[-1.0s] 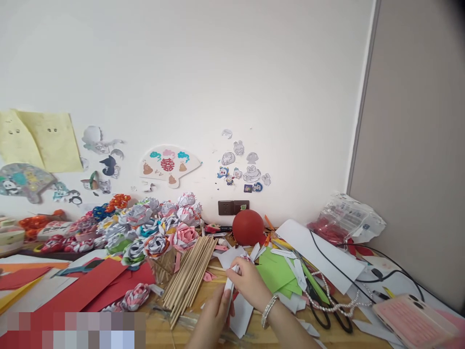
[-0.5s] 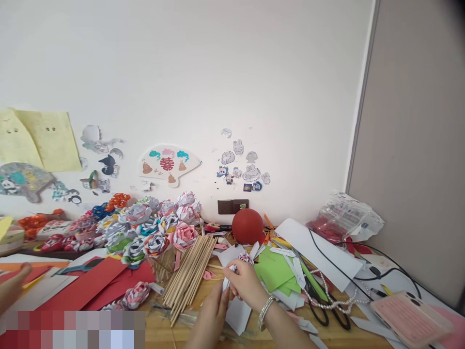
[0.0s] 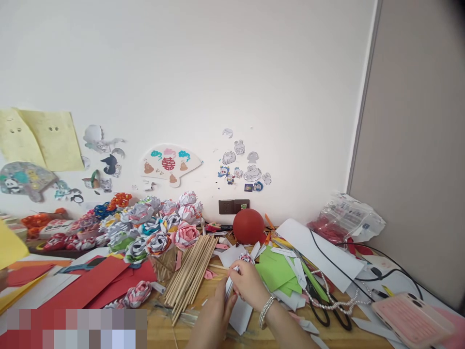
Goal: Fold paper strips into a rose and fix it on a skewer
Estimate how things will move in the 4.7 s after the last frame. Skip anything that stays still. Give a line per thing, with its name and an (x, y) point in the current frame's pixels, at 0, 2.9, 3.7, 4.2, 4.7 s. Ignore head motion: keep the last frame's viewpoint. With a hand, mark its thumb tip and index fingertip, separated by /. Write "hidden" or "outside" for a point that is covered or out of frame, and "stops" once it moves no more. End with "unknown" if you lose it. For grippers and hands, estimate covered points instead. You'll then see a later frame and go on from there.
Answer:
folded white and pink paper bundle: (230, 283) hidden (197, 263) (199, 264) (203, 269)
right hand: (233, 274)/(228, 275) (221, 328)/(218, 320) (231, 313)/(224, 316) (230, 324)/(228, 321) (233, 321)/(227, 321)

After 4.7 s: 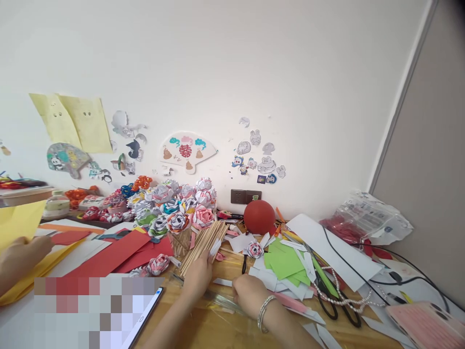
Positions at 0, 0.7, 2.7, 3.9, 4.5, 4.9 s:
folded white and pink paper bundle: (214, 250) (215, 249) (216, 249) (221, 252) (224, 251) (226, 250)
thin silver wire: hidden hidden (313, 286) (302, 268) (251, 275) (259, 229)
left hand: (211, 255)/(213, 248) (211, 255)/(212, 255) (212, 255)/(215, 250) (226, 254)/(225, 259) (230, 254)/(227, 261) (231, 254)/(229, 263)
right hand: (241, 299)/(235, 298) (249, 302)/(238, 304) (308, 273)/(307, 283) (307, 260)/(302, 268) (281, 271)/(274, 275) (268, 250)/(264, 246)

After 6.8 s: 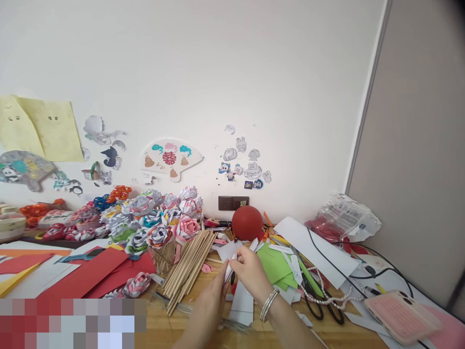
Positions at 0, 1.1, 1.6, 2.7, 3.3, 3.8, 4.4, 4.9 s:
folded white and pink paper bundle: (230, 271) (206, 256) (207, 261) (222, 270) (215, 277) (226, 283) (226, 268) (218, 274)
thin silver wire: hidden (224, 269) (225, 269) (222, 281) (222, 287) hidden hidden hidden
left hand: (224, 283)/(228, 264) (209, 260)/(208, 266) (207, 260)/(207, 273) (221, 268)/(211, 277) (214, 270)/(216, 276) (223, 278)/(226, 291) (226, 274)/(223, 281) (216, 269)/(222, 292)
right hand: (234, 264)/(234, 263) (240, 271)/(239, 285) (237, 275)/(242, 287) (228, 285)/(237, 290) (226, 297)/(243, 297) (227, 304)/(229, 285) (224, 277)/(226, 275) (220, 280)/(230, 281)

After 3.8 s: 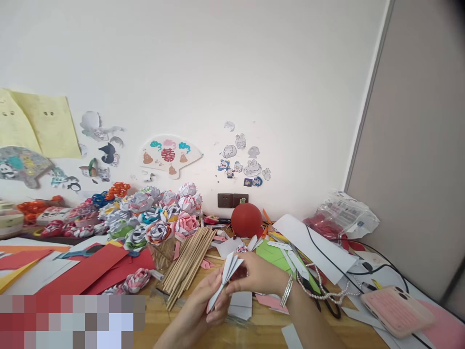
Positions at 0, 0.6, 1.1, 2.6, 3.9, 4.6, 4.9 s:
folded white and pink paper bundle: (225, 278) (225, 264) (217, 270) (225, 276) (219, 270) (218, 266) (216, 265)
black-handled scissors: (319, 296) (319, 296) (319, 296) (319, 296) (303, 274) (317, 276) (304, 262)
left hand: (222, 274)/(224, 287) (224, 270)/(221, 276) (215, 265)/(220, 287) (228, 270)/(228, 266) (226, 266)/(218, 266) (222, 263)/(210, 258) (221, 265)/(211, 259)
right hand: (226, 299)/(228, 280) (223, 273)/(225, 271) (219, 276)/(228, 277) (226, 279)/(227, 280) (306, 283)/(303, 280) (319, 284)/(315, 279) (309, 275)/(303, 260)

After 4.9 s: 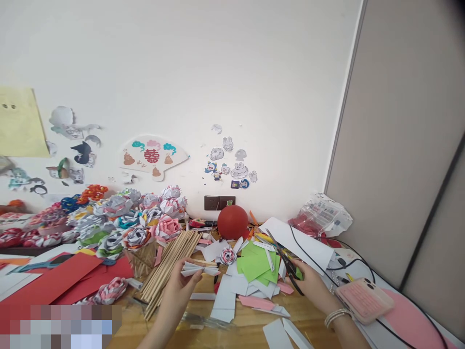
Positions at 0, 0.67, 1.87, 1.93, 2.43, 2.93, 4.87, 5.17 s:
folded white and pink paper bundle: (199, 269) (201, 270) (223, 304) (223, 305) (221, 308) (226, 304) (216, 286) (220, 291)
black-handled scissors: (286, 262) hidden (236, 300) (236, 301) (234, 302) (240, 288) (262, 288) (262, 288)
left hand: (204, 269)/(193, 264) (205, 269)/(195, 264) (228, 291)/(226, 287) (228, 291)/(224, 292) (227, 296)/(217, 299) (231, 290)/(229, 291) (219, 285)/(215, 280) (224, 288)/(222, 286)

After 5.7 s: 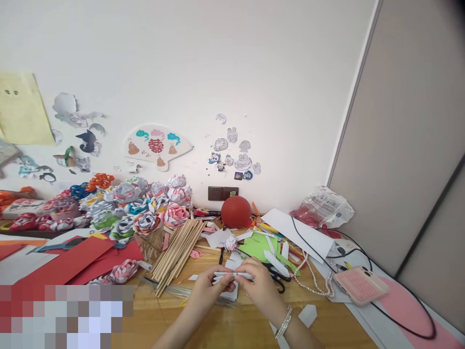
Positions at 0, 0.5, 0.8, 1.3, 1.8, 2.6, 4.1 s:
folded white and pink paper bundle: (232, 276) (236, 277) (238, 277) (236, 279) (236, 282) (235, 281) (229, 267)
left hand: (234, 274)/(232, 276) (231, 280)/(234, 275) (227, 279)/(234, 273) (226, 277)/(231, 276) (222, 284)/(229, 286) (223, 285)/(230, 287) (222, 272)/(225, 270)
right hand: (236, 275)/(233, 276) (233, 275)/(233, 281) (235, 274)/(233, 279) (235, 284)/(230, 280) (237, 284)/(232, 286) (235, 285)/(231, 284) (238, 320)/(232, 305)

